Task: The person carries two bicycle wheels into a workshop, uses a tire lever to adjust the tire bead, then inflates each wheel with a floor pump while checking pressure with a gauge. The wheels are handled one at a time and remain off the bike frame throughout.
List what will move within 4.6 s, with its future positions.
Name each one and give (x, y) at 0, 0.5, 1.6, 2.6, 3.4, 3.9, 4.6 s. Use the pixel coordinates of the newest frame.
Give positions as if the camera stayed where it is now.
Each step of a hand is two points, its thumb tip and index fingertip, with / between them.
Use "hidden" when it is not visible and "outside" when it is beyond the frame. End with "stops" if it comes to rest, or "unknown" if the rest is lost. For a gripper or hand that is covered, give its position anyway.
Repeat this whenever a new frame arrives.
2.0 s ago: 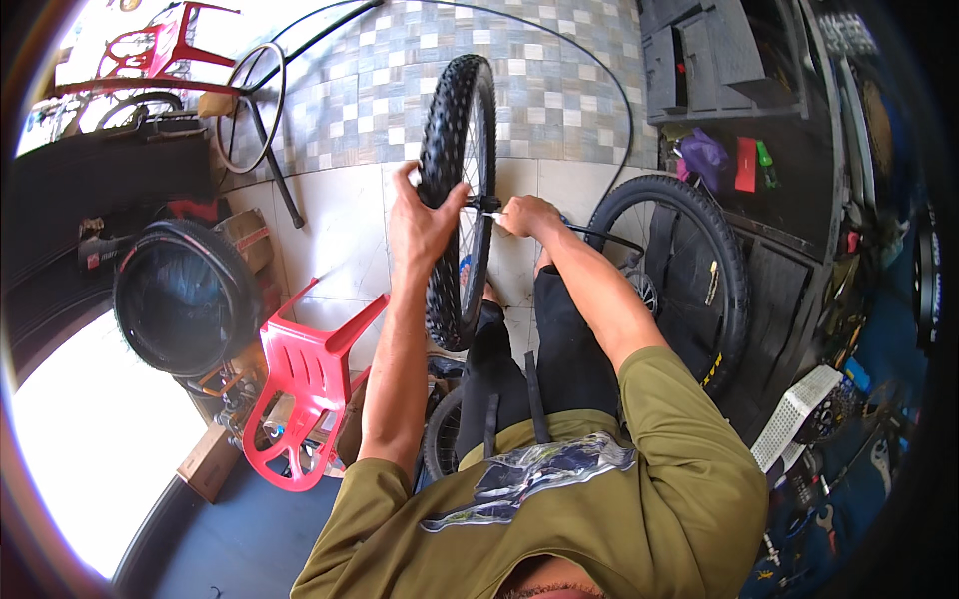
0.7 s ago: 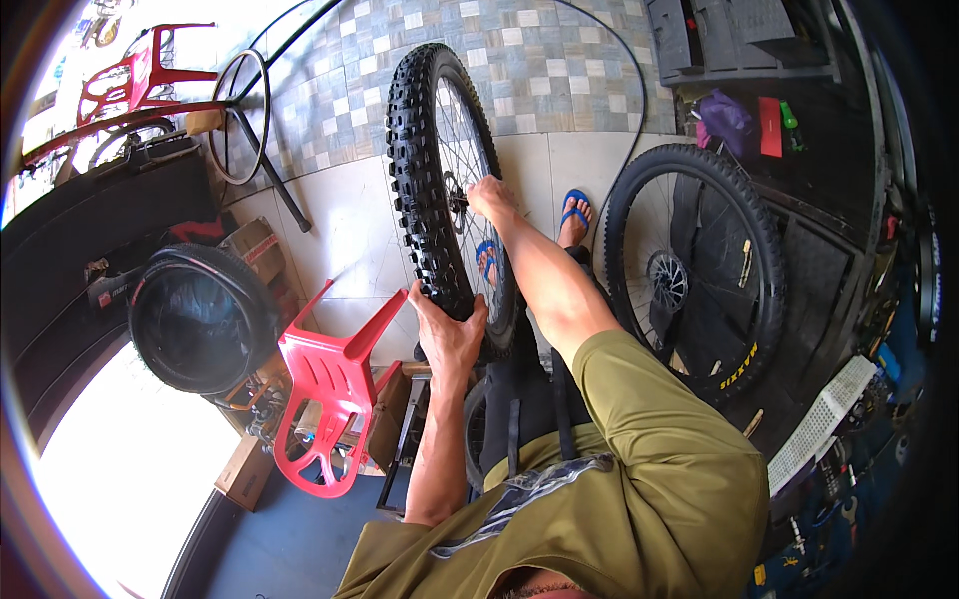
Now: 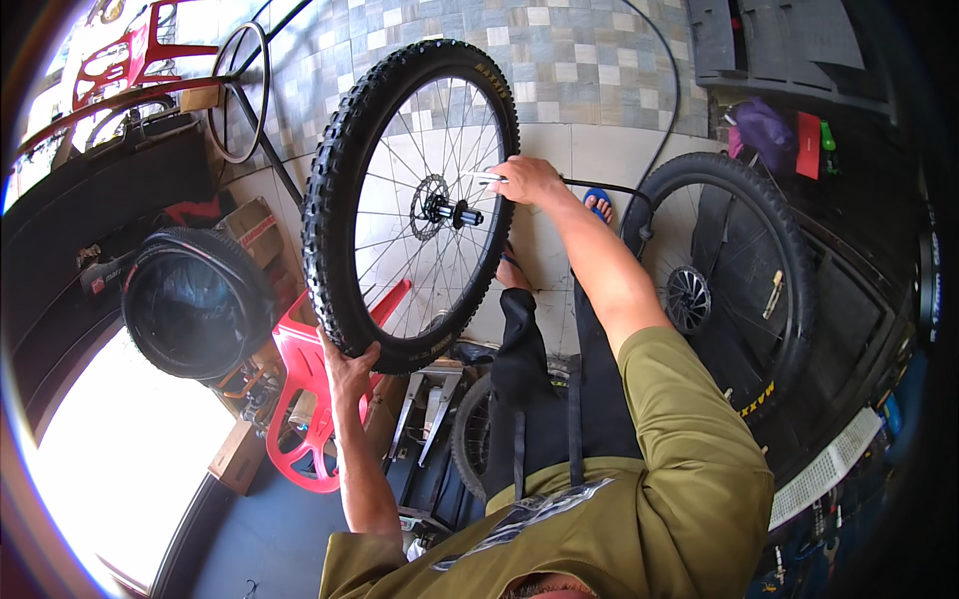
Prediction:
bicycle wheel with black knobby tire: (432, 208) (427, 208) (430, 188) (421, 171) (412, 165) (416, 170) (431, 169)
silver air blow gun: (489, 178) (472, 183) (541, 216) (433, 266) (392, 124) (390, 163) (527, 59)
black air hose: (677, 93) (673, 92) (679, 95) (694, 76) (687, 39) (703, 32) (686, 38)
left hand: (377, 341)/(336, 317) (367, 343)/(320, 317) (369, 295)/(326, 273) (317, 179)/(307, 173) (305, 199)/(310, 179) (326, 199)/(325, 178) (337, 249)/(335, 225)
right hand: (490, 187)/(492, 175) (470, 190)/(471, 182) (539, 222)/(552, 219) (442, 278)/(447, 266) (410, 145)/(425, 133) (411, 180)/(430, 170) (525, 60)/(535, 70)

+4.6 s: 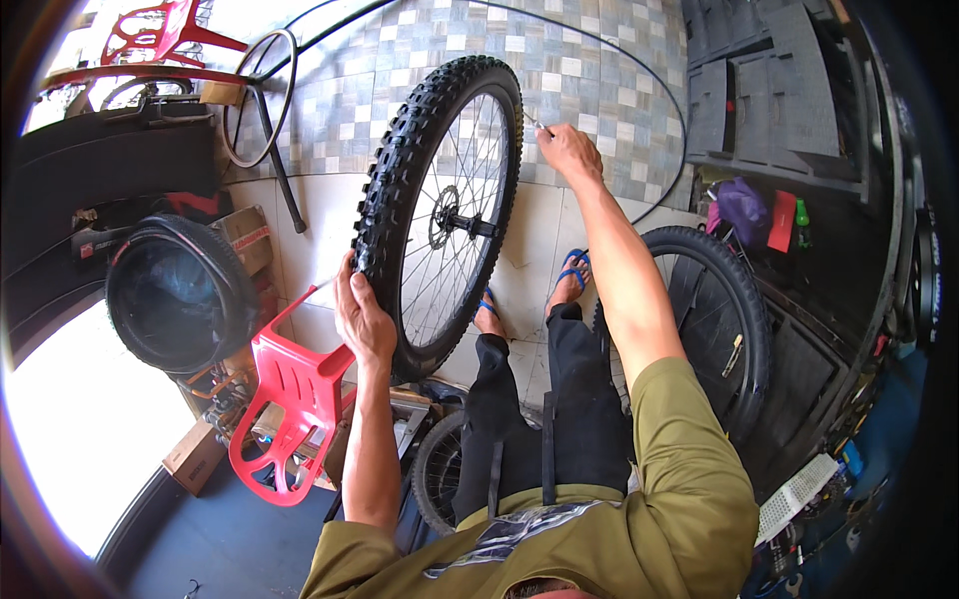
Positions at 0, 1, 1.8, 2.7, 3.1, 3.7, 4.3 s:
bicycle wheel with black knobby tire: (447, 219) (427, 211) (466, 271) (492, 265) (466, 248) (570, 210) (564, 207)
silver air blow gun: (541, 129) (474, 258) (490, 408) (484, 377) (541, 328) (764, 340) (745, 348)
black air hose: (683, 127) (668, 142) (628, 171) (582, 119) (640, 122) (584, 40) (694, 82)
left hand: (353, 275)/(351, 253) (304, 219)/(303, 215) (371, 371)/(392, 366) (397, 373)/(419, 370) (387, 342)/(371, 337) (631, 331)/(604, 255) (628, 307)/(610, 238)
right hand: (539, 131)/(546, 139) (481, 272)/(485, 252) (499, 416)/(506, 410) (490, 386)/(495, 371) (556, 355)/(546, 316) (740, 350)/(745, 334) (726, 368)/(731, 353)

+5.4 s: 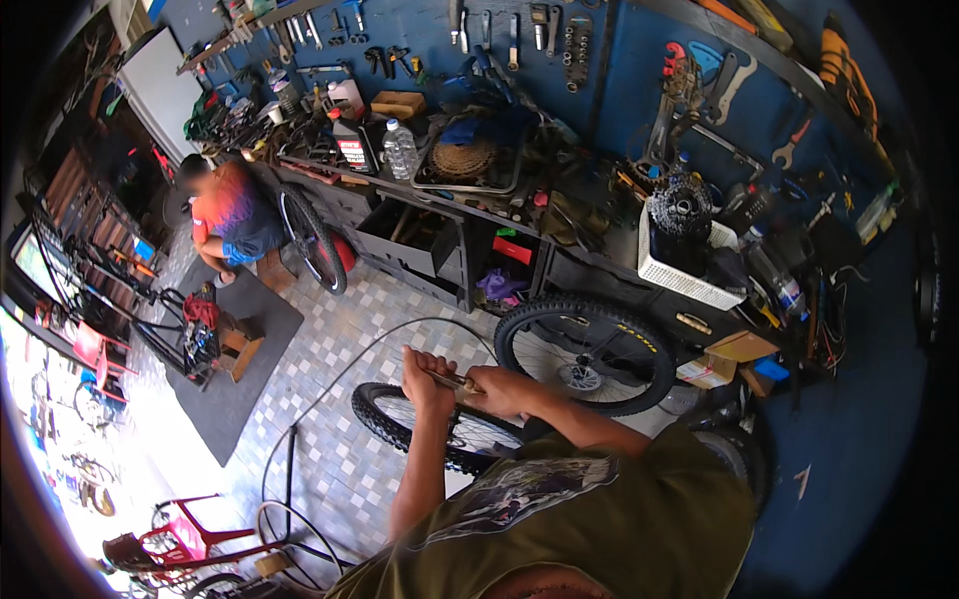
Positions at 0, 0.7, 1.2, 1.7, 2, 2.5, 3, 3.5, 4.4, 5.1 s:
bicycle wheel with black knobby tire: (447, 430) (447, 430) (447, 430) (447, 430) (447, 430) (447, 430) (447, 430) (447, 430) (447, 440) (469, 421)
silver air blow gun: (448, 379) (468, 201) hidden hidden hidden hidden hidden hidden hidden hidden
black air hose: (420, 319) (419, 308) (437, 308) (438, 302) (417, 307) (402, 335) (381, 357) (397, 347) (458, 327) (452, 310)
blue tire inflator with pressure gauge: hidden (451, 19) outside (412, 15) (333, 192) (260, 422) (287, 458) (277, 414) (671, 380) (592, 367)
left hand: (401, 345)/(420, 361) (477, 193)/(485, 214) (468, 17)/(442, 27) outside (347, 180)/(365, 199) (270, 395)/(294, 401) (313, 432)/(339, 439) (313, 390)/(332, 401) (441, 449)/(391, 450) (531, 296)/(525, 275)
right hand: (468, 398)/(472, 386) (533, 292)/(525, 306) (543, 308)/(541, 312) (529, 253)/(518, 250) (444, 253)/(434, 254) (377, 411)/(380, 414) (382, 454)/(379, 438) (354, 425)/(327, 389) (645, 394)/(655, 377) (597, 394)/(595, 361)

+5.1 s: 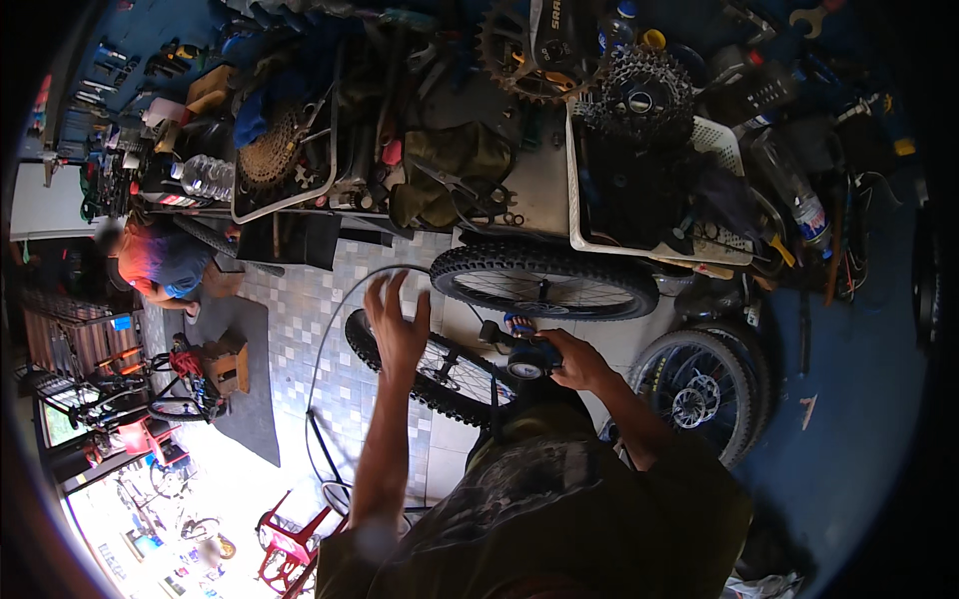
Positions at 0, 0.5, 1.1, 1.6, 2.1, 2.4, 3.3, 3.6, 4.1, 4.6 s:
bicycle wheel with black knobby tire: (437, 371) (437, 371) (437, 371) (437, 371) (437, 371) (437, 371) (440, 414) (438, 414) (438, 415) (424, 418)
black air hose: (375, 271) (359, 281) (355, 285) (409, 317) stops
blue tire inflator with pressure gauge: (530, 356) (560, 360) (541, 251) (538, 262) stops
left hand: (423, 294)/(405, 271) (514, 113)/(500, 108) (405, 180)/(402, 172) (426, 408)/(421, 396) (437, 474)/(445, 465) (377, 487)/(379, 484) (428, 440)/(427, 434) (429, 441)/(426, 438) (429, 453)/(428, 448) (390, 471)/(390, 465)
right hand: (550, 370)/(539, 333) (571, 374)/(572, 341) (516, 267)/(523, 256) (495, 344)/(497, 327) (451, 471)/(454, 465) (469, 447)/(471, 443) (470, 428)/(473, 424) (428, 430)/(431, 428) (417, 440)/(419, 439) (420, 442)/(420, 442)

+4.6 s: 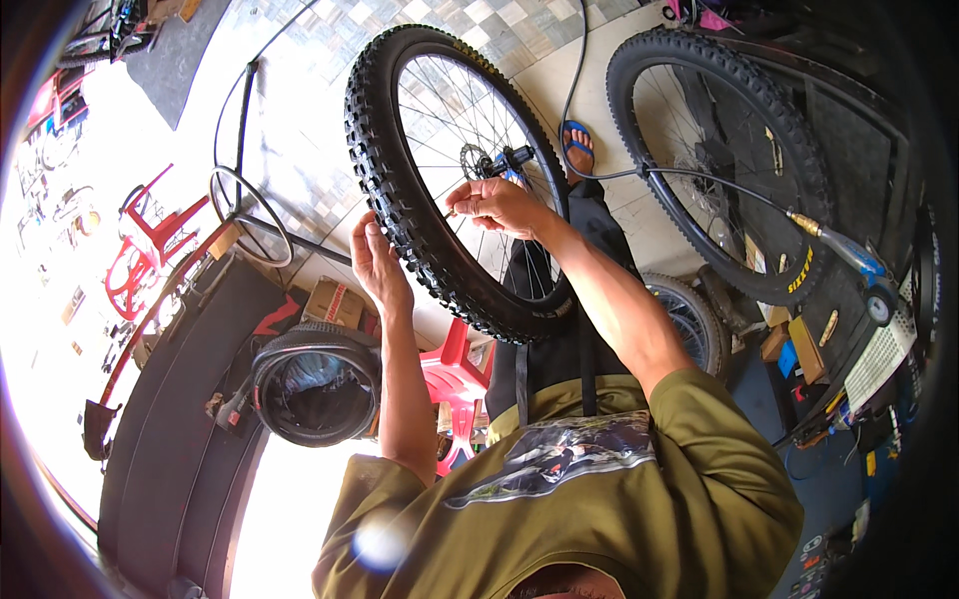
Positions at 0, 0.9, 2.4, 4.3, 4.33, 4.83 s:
bicycle wheel with black knobby tire: (470, 168) (471, 169) (472, 167) (480, 186) (487, 183) (493, 175)
black air hose: (584, 37) (584, 37) (584, 37) (584, 37) (584, 37) outside
left hand: (369, 229)/(372, 215) (389, 219)/(377, 206) (393, 217)/(378, 206) (421, 221)/(373, 220) (424, 220)/(378, 213) (450, 221)/(407, 218)
right hand: (454, 209)/(446, 206) (445, 204)/(441, 224) (443, 195)/(437, 217) (660, 177)/(659, 173) (694, 187)/(697, 187) (836, 217)/(832, 228)

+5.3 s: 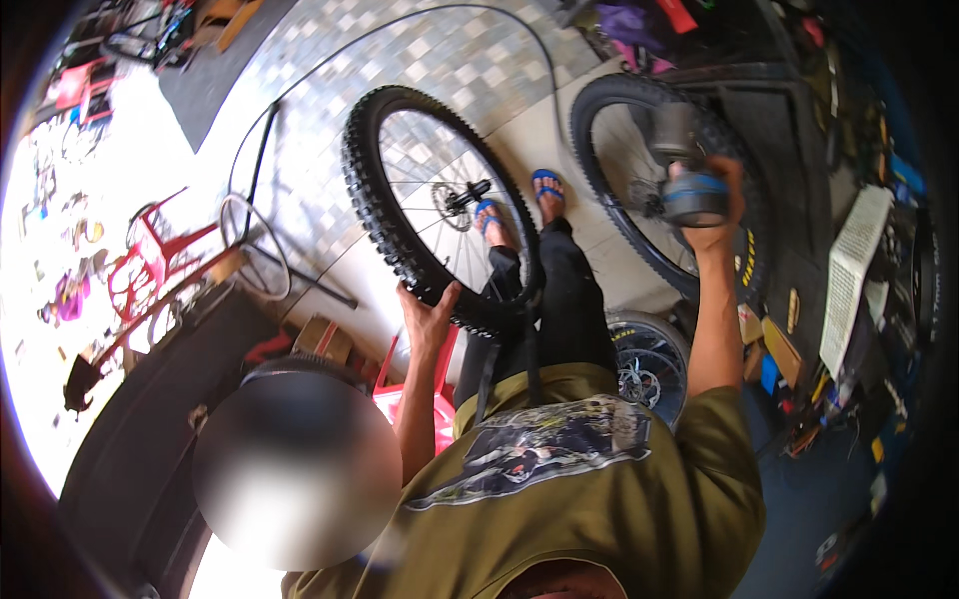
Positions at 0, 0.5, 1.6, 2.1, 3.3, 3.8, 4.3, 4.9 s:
bicycle wheel with black knobby tire: (450, 204) (425, 214) (431, 215) stops
black air hose: (502, 10) (498, 65) (507, 73) (502, 72) (507, 70) (507, 67) (517, 69) (521, 70)
blue tire inflator with pressure gauge: (695, 187) (485, 311) (471, 263) stops
left hand: (453, 283)/(407, 274) (461, 330)/(456, 313) (383, 287)/(418, 251) (381, 288)/(421, 243) (382, 283)/(423, 248) (416, 256)/(388, 268) stops
right hand: (673, 180)/(697, 165) (541, 295)/(507, 263) (518, 264)/(508, 250) (516, 273)/(503, 260) (511, 264)/(509, 252) stops

